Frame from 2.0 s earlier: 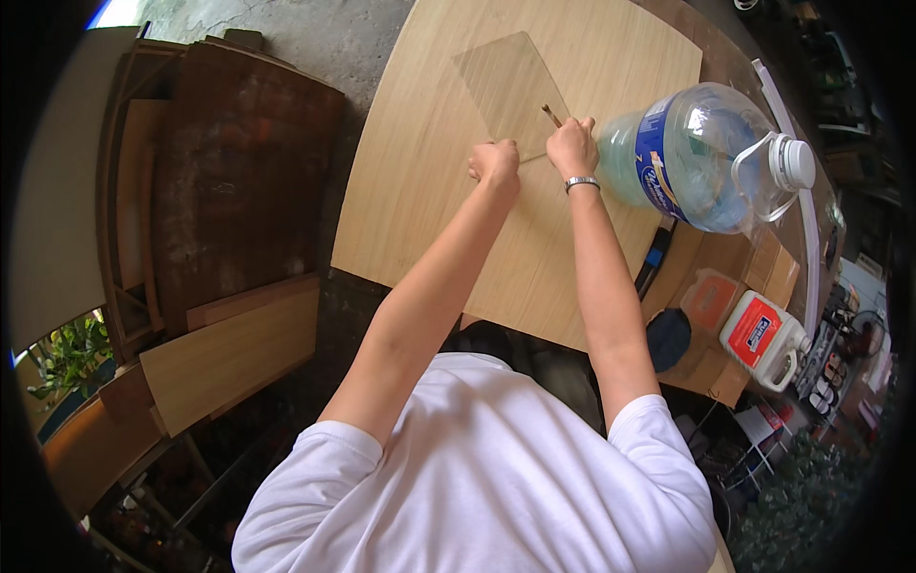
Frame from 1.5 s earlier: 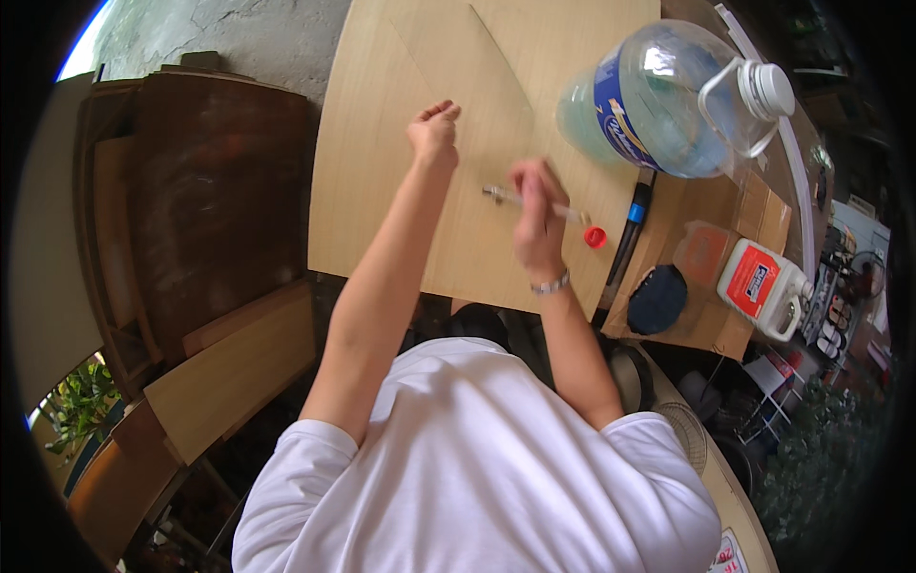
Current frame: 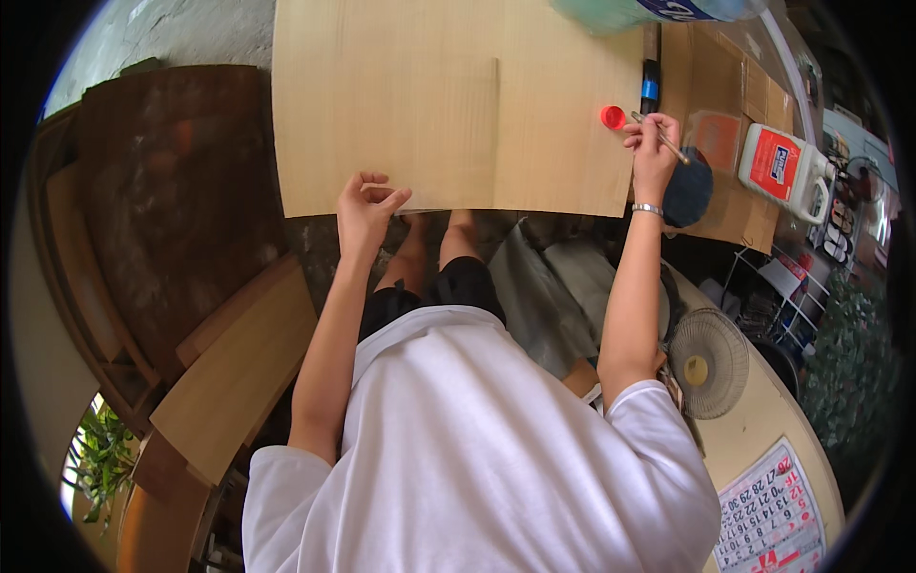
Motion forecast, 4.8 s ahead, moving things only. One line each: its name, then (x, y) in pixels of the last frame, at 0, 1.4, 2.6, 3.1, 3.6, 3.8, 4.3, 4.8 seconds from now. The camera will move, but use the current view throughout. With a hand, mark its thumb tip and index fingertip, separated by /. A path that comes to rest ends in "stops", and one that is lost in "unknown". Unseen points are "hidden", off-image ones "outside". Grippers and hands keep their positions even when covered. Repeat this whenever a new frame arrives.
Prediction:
metal glass cutter: (661, 139) (517, 38) (486, 244) (469, 39) (465, 33) (463, 44) (473, 259) (522, 160)
right hand: (643, 115)/(643, 116) (487, 37)/(494, 44) (461, 207)/(469, 215) (439, 40)/(449, 46) (436, 37)/(448, 45) (437, 49)/(447, 56) (447, 226)/(450, 229) (508, 163)/(508, 154)

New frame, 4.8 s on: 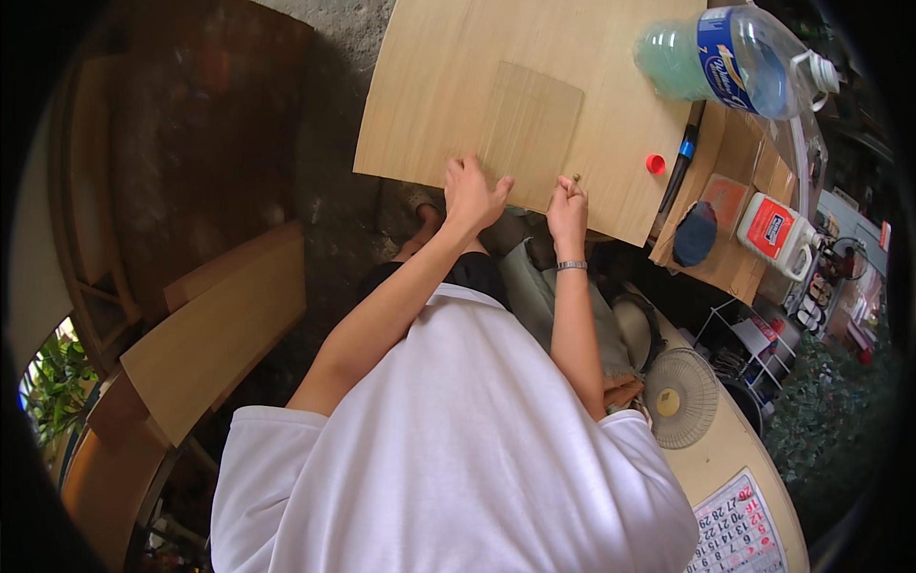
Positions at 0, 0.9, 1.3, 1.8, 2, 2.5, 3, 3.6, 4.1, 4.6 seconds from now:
metal glass cutter: (572, 186) (512, 253) (514, 220) (510, 223) (508, 226) (505, 226) (505, 224) (503, 222) (477, 214) (474, 213)
left hand: (506, 181)/(471, 158) (480, 161)/(475, 161) (481, 156)/(477, 158) stops
right hand: (561, 186)/(560, 178) (512, 259)/(510, 252) (513, 227)/(504, 220) (511, 229)/(503, 221) (509, 230)/(501, 222) (507, 229)/(498, 221) (507, 226)/(500, 216) (504, 224)/(496, 216) (479, 219)/(471, 212) (475, 218)/(467, 211)

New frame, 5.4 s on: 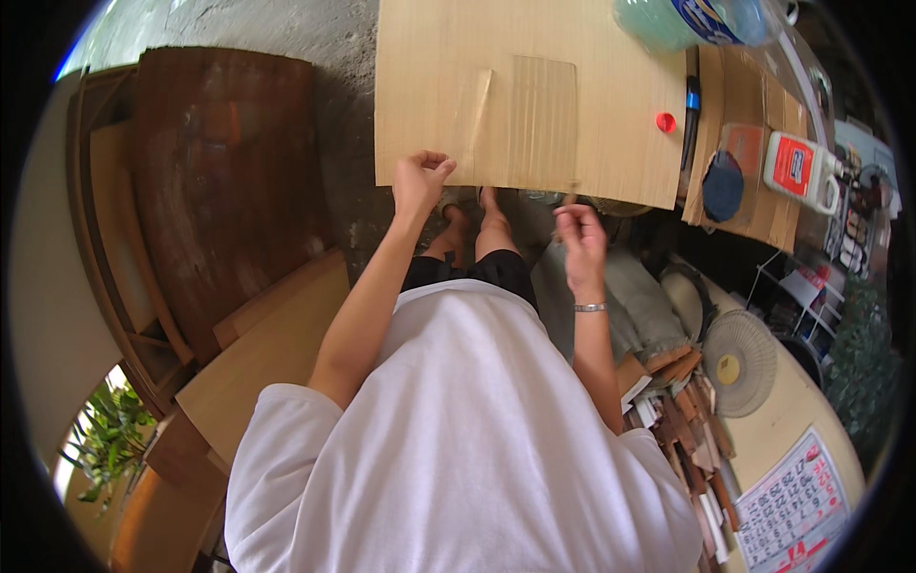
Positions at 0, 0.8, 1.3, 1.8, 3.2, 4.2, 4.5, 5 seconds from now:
metal glass cutter: (570, 211) (559, 131) (505, 125) (466, 150) (473, 140) (477, 128) (468, 152) (473, 136)
narrow scored glass strip: (472, 123) (470, 126) (465, 123) (468, 117) (470, 132) (473, 152) (471, 153) (475, 163)
left hand: (450, 165)/(438, 163) (452, 189)/(450, 188) (452, 182)/(449, 182) (465, 176)/(464, 176) (465, 183)/(463, 184) (471, 195)/(471, 194) (470, 182)/(469, 183) (473, 200)/(473, 200)
right hand: (564, 214)/(564, 212) (524, 130)/(522, 123) (479, 137)/(476, 130) (454, 167)/(457, 160) (460, 159)/(462, 153) (461, 147)/(460, 146) (460, 167)/(458, 162) (458, 153)/(459, 153)

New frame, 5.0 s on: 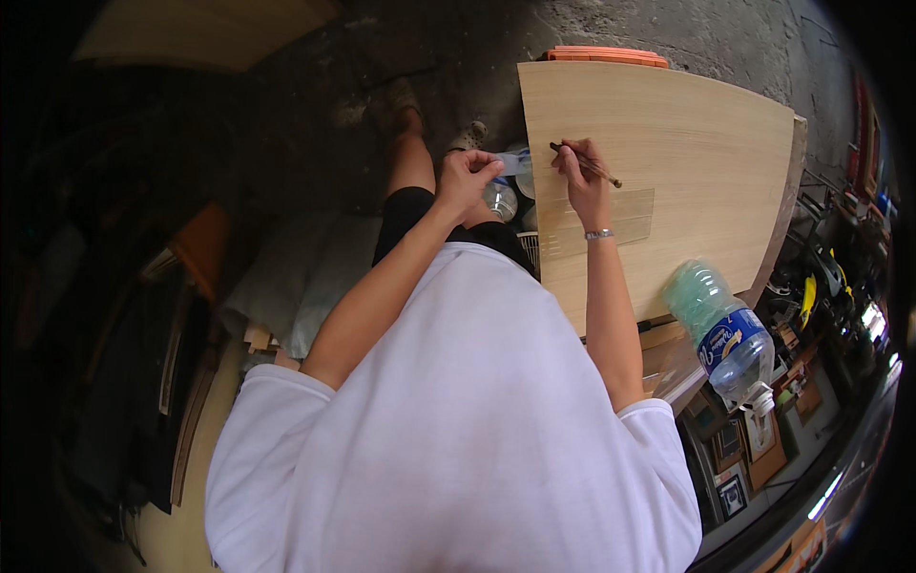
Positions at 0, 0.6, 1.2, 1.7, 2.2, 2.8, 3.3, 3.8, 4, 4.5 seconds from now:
metal glass cutter: (585, 163) (573, 162) (568, 164) (573, 167) (571, 206) (661, 323) (705, 370) (678, 365) (652, 346) (650, 233)
clear glass sheet: (615, 218) (615, 218) (615, 218) (615, 218) (615, 218) (615, 218) (615, 218) (615, 218) (609, 232) (587, 207)
narrow scored glass strip: (544, 160) (547, 156) (525, 165) (536, 162) (545, 162) (719, 327) (727, 356) hidden hidden hidden
left hand: (501, 166)/(499, 163) (523, 162)/(518, 159) (498, 170)/(494, 168) (521, 164)/(517, 160) (525, 164)/(520, 161) (715, 327)/(708, 317) (728, 361)/(721, 352) (728, 359)/(726, 345) (627, 224)/(620, 214) (518, 203)/(511, 197)
right hand: (564, 149)/(561, 148) (552, 153)/(557, 151) (550, 149)/(546, 147) (554, 157)/(559, 155) (560, 190)/(563, 186) (654, 322)/(645, 307) (697, 370)/(694, 356) (671, 366)/(666, 352) (645, 344)/(643, 334) (652, 216)/(663, 210)

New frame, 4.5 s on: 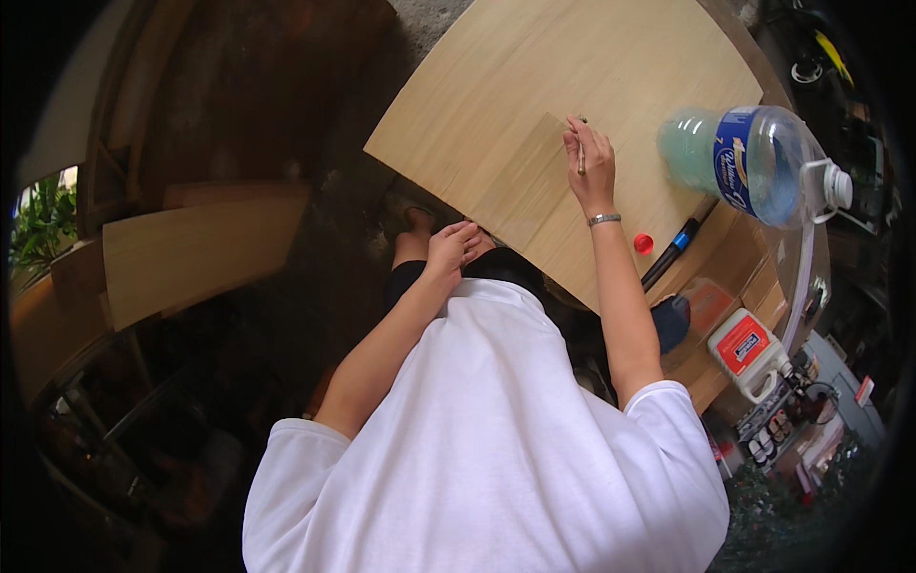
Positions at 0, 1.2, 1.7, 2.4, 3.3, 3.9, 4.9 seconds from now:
metal glass cutter: (581, 148) (575, 151) (479, 169) (452, 173) (481, 159) (464, 169) (482, 155)
clear glass sheet: (527, 179) (555, 173) stops
wider scored glass strip: hidden (493, 183) (484, 153) (487, 147) (468, 172) (477, 163) (468, 182)
left hand: (473, 224)/(471, 223) (451, 220)/(451, 217) (447, 201)/(444, 198) (453, 196)/(451, 195) (444, 209)/(444, 209) (452, 199)/(450, 201) (446, 215)/(445, 213)
right hand: (567, 134)/(571, 119) (554, 128)/(557, 120) (452, 171)/(453, 163) (438, 184)/(442, 178) (458, 162)/(460, 162) (447, 176)/(451, 172) (462, 157)/(464, 158)

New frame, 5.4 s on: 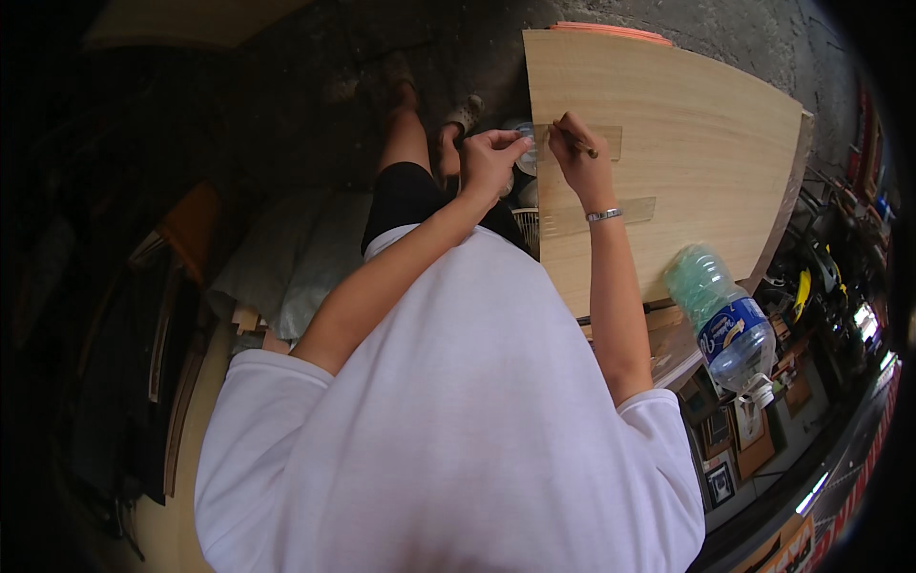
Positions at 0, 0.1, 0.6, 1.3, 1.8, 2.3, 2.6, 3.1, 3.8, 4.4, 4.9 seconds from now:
metal glass cutter: (574, 140) (570, 139) (590, 144) (579, 149) (593, 186) (587, 166) (639, 237) (672, 317) (711, 361) (704, 366) (710, 377)
wider scored glass strip: (570, 143) (571, 144) (545, 143) (556, 146) (559, 148) (553, 150) (528, 171) (727, 312) (741, 337) (739, 351) (739, 350)
left hand: (531, 142)/(525, 139) (532, 145)/(525, 141) (508, 152)/(502, 147) (532, 153)/(524, 149) (528, 153)/(522, 149) (524, 157)/(517, 153) (523, 155)/(516, 147) (720, 317)/(712, 302) (736, 341)/(733, 333) (741, 351)/(737, 341) (743, 351)/(738, 340)
right hand: (552, 131)/(562, 132) (551, 133)/(559, 133) (571, 126)/(568, 124) (558, 138)/(567, 139) (571, 168)/(574, 170) (567, 155)/(573, 161) (625, 218)/(623, 212) (669, 318)/(659, 301) (707, 364)/(703, 346) (704, 368)/(702, 353) (711, 381)/(710, 366)

